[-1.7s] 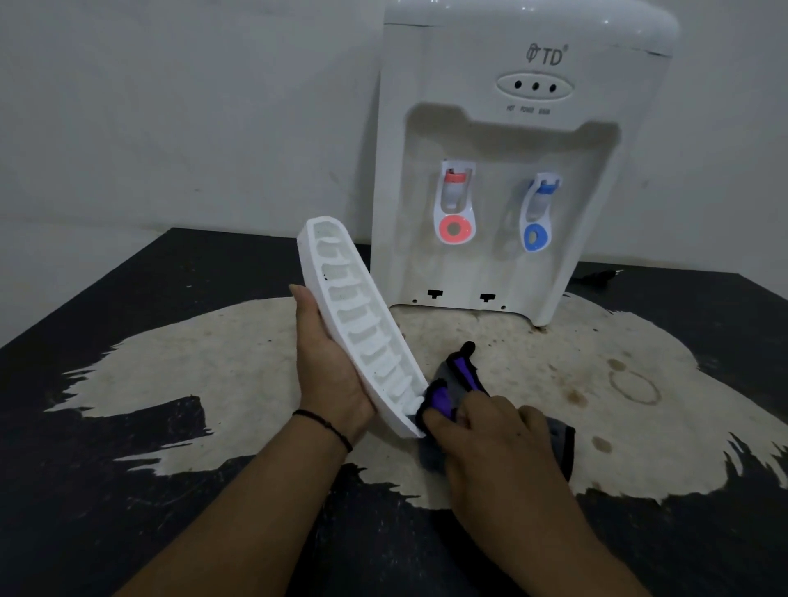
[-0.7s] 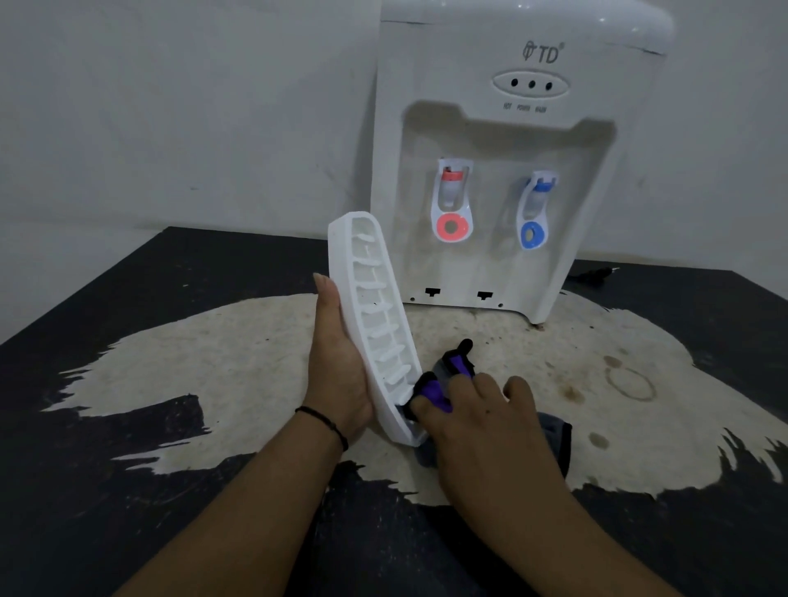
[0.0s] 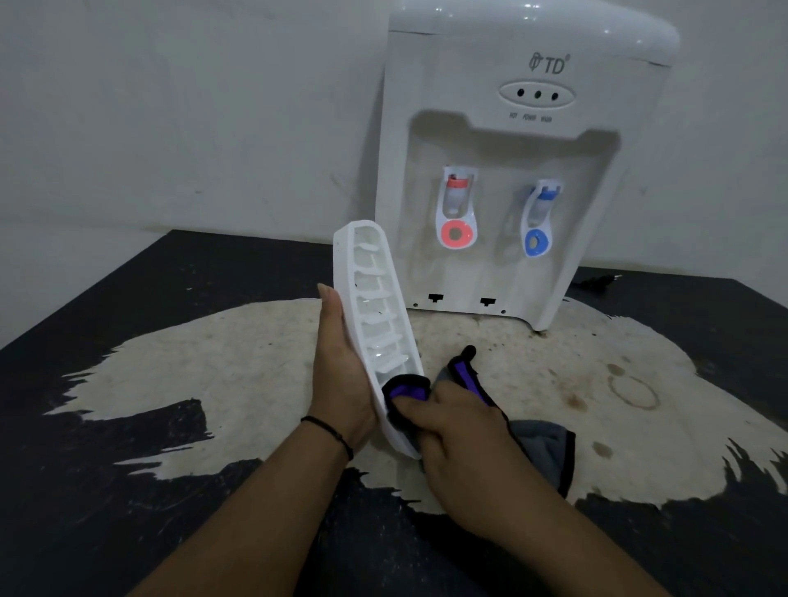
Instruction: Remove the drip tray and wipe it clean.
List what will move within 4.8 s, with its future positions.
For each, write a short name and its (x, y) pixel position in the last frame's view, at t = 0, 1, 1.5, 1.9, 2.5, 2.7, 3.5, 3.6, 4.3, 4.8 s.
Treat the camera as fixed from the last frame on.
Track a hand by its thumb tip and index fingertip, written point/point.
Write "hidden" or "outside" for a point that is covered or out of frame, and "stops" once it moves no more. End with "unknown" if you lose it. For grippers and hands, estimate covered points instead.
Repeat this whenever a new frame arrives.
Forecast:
white plastic drip tray: (377, 335) (386, 334) (379, 342) (385, 340) (394, 341) (399, 341) (379, 342) (382, 341) (396, 344) (401, 347)
gray and purple cloth: (474, 394) (446, 387) (459, 413) (444, 371) (435, 379) (451, 376) (444, 381) (445, 380) (442, 365) (427, 369)
left hand: (328, 285)/(392, 288) (335, 282)/(391, 279) (324, 286)/(391, 292) (334, 289)/(397, 288) (349, 283)/(403, 283) (358, 282)/(415, 291) (329, 289)/(394, 290) (331, 289)/(395, 293) (348, 280)/(410, 291) (349, 287)/(410, 296)
right hand: (422, 416)/(378, 393) (445, 439)/(408, 411) (486, 398)/(460, 345) (454, 417)/(410, 371) (438, 430)/(402, 394) (453, 422)/(435, 379) (443, 433)/(413, 400) (430, 447)/(407, 415) (448, 458)/(435, 388) (439, 407)/(398, 385)

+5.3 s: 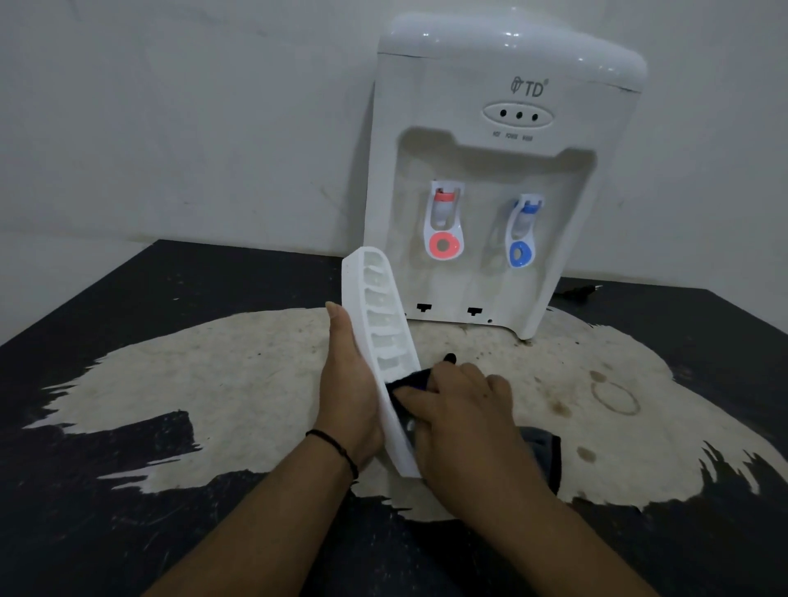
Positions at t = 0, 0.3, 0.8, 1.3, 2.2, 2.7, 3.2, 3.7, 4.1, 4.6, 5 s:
gray and purple cloth: (416, 382) (441, 384) (456, 418) (428, 381) (428, 358) (421, 375) (456, 416) (451, 404) (416, 383) (443, 398) (477, 422)
left hand: (337, 297)/(394, 308) (343, 296)/(398, 308) (319, 301)/(387, 318) (341, 302)/(401, 306) (342, 293)/(412, 302) (354, 295)/(414, 299) (327, 292)/(397, 303) (330, 297)/(397, 314) (338, 303)/(398, 303) (351, 299)/(409, 306) (323, 303)/(386, 305)
right hand: (425, 430)/(397, 412) (447, 463)/(432, 389) (487, 403)/(456, 368) (435, 430)/(405, 394) (450, 389)/(409, 359) (427, 422)/(393, 389) (488, 400)/(472, 355) (477, 400)/(456, 358) (432, 429)/(385, 400) (420, 418)/(384, 391) (493, 368)/(479, 344)

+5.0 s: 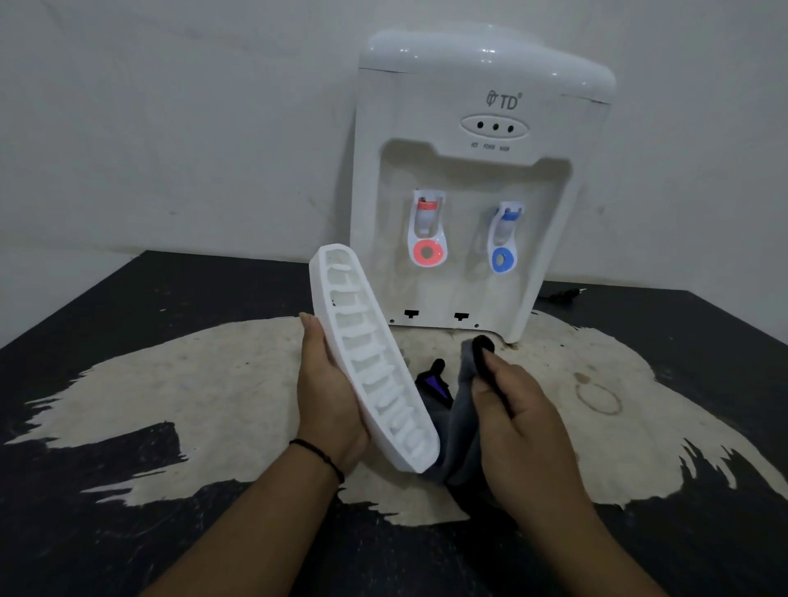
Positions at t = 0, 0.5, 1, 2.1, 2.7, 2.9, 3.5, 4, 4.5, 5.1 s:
white plastic drip tray: (368, 359) (355, 357) (355, 351) (380, 354) (378, 355) (388, 356) (388, 364) (403, 373) (393, 364) (379, 356)
gray and purple cloth: (459, 425) (430, 406) (432, 450) (425, 359) (409, 337) (425, 338) (422, 434) (437, 364) (471, 468) (430, 370)
left hand: (308, 311)/(372, 311) (296, 305)/(349, 304) (291, 297)/(341, 289) (341, 310)/(403, 307) (347, 319)/(404, 312) (351, 306)/(410, 355) (350, 321)/(416, 312) (367, 313)/(431, 315) (346, 315)/(404, 306) (331, 308)/(390, 302)
right hand: (475, 371)/(459, 348) (439, 450)/(411, 414) (439, 416)/(415, 366) (426, 393)/(392, 358) (406, 366)/(369, 320) (424, 354)/(384, 297) (421, 378)/(379, 307) (455, 401)/(404, 342) (488, 386)/(453, 331) (425, 424)/(397, 382)

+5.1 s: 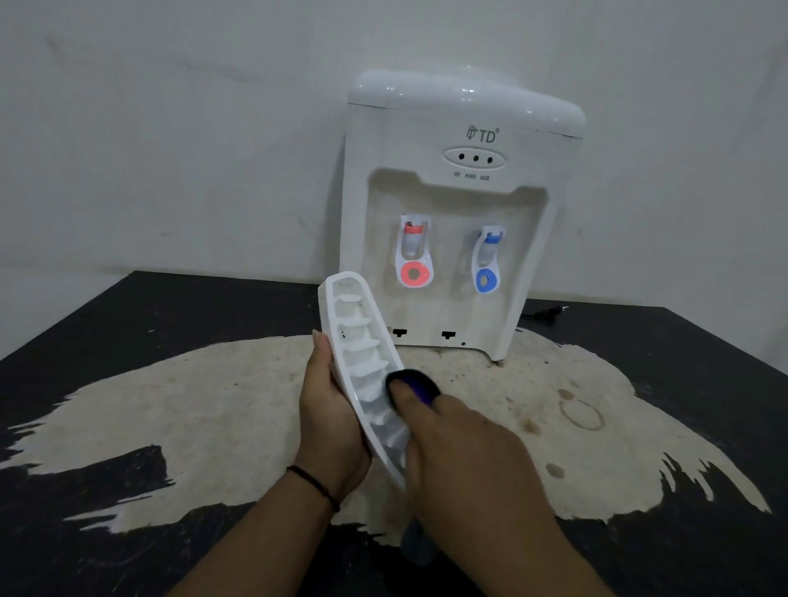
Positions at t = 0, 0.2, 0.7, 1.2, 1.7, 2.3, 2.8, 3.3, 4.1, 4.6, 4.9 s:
white plastic drip tray: (367, 375) (372, 375) (378, 369) (379, 374) (371, 374) (357, 360) (385, 375) (376, 376) (392, 376) (398, 372) (399, 377)
gray and purple cloth: (416, 389) (417, 483) (422, 488) (416, 496) (406, 496) (403, 509) (438, 493) (414, 510) (426, 510) (436, 488) (445, 472)
left hand: (320, 330)/(378, 322) (324, 328)/(391, 325) (346, 337)/(412, 345) (354, 323)/(416, 343) (346, 338)/(403, 334) (333, 333)/(387, 325) (338, 330)/(407, 334) (349, 334)/(414, 350) (367, 341)/(427, 350) (357, 340)/(422, 350) (375, 352)/(429, 351)
right hand: (412, 443)/(385, 401) (426, 394)/(395, 342) (401, 350)/(372, 293) (405, 368)/(370, 316) (398, 377)/(366, 315) (392, 390)/(351, 341) (448, 395)/(410, 385) (410, 388)/(369, 329) (413, 368)/(392, 303) (458, 341)/(427, 287) (437, 331)/(402, 278)

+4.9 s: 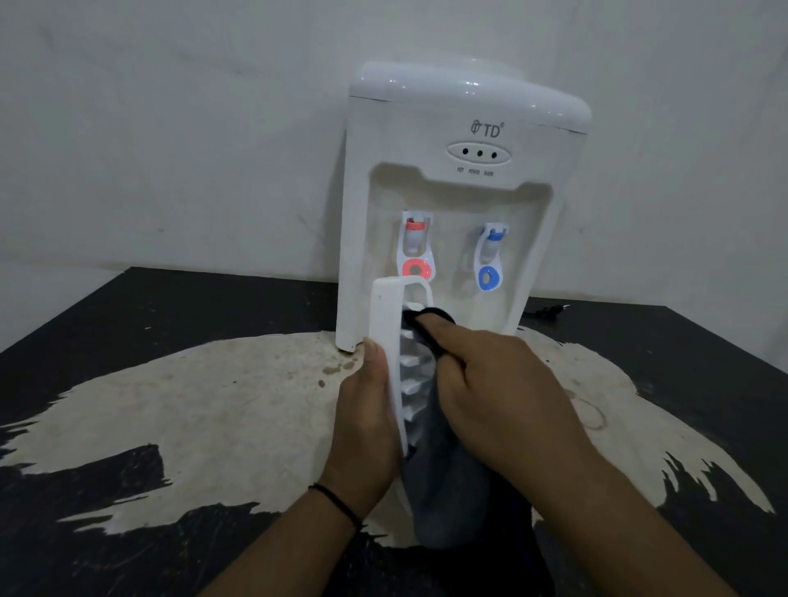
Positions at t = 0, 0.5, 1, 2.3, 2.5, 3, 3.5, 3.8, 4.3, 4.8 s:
white plastic drip tray: (401, 375) (394, 379) (403, 380) (384, 378) (391, 379) (411, 388) (410, 406) (414, 407) (399, 397) (410, 396)
gray and purple cloth: (449, 474) (451, 471) (474, 485) (436, 484) (438, 481) (463, 481) (474, 455) (473, 459) (464, 452) (480, 432)
left hand: (377, 351)/(432, 350) (374, 349)/(427, 351) (360, 347)/(429, 348) (366, 347)/(421, 338) (368, 345)/(420, 335) (380, 342)/(448, 355) (389, 342)/(449, 351) (390, 342)/(447, 350) (378, 337)/(430, 338) (379, 338)/(438, 356)
right hand: (442, 330)/(406, 275) (437, 343)/(391, 289) (480, 375)/(454, 337) (427, 369)/(379, 318) (426, 349)/(385, 322) (455, 339)/(424, 276) (452, 319)/(413, 283) (451, 319)/(413, 270) (439, 314)/(405, 262) (479, 305)/(450, 273)

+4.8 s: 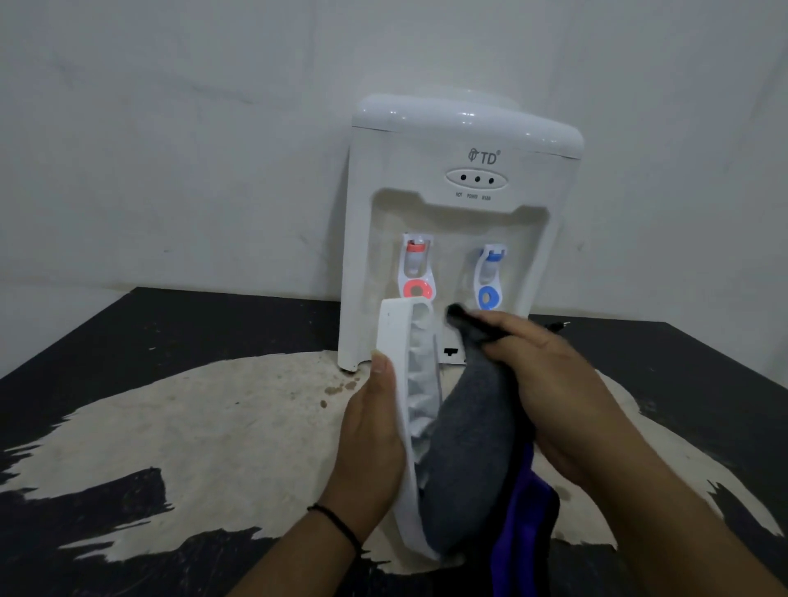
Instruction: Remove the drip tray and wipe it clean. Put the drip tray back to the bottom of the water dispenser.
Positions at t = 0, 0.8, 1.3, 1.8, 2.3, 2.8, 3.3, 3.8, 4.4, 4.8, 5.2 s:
white plastic drip tray: (412, 418) (417, 427) (405, 410) (371, 407) (373, 403) (386, 396) (395, 428) (392, 411) (432, 377) (429, 371) (431, 369)
gray and purple cloth: (481, 455) (487, 453) (476, 507) (483, 510) (481, 511) (469, 508) (545, 453) (564, 479) stops
left hand: (381, 361)/(440, 378) (392, 372)/(433, 359) (357, 355)/(414, 366) (304, 346)/(354, 348) (310, 349)/(367, 344) (354, 351)/(410, 359) (334, 345)/(385, 359) (329, 348)/(369, 345) (373, 374)/(371, 357) (401, 380)/(351, 314) (397, 372)/(361, 325)
right hand: (479, 328)/(450, 297) (448, 306)/(400, 259) (452, 410)/(442, 437) (483, 384)/(447, 337) (469, 389)/(432, 338) (419, 373)/(368, 329) (553, 331)/(519, 294) (513, 401)/(518, 338) (461, 402)/(464, 365) (460, 394)/(491, 362) (463, 382)/(508, 349)

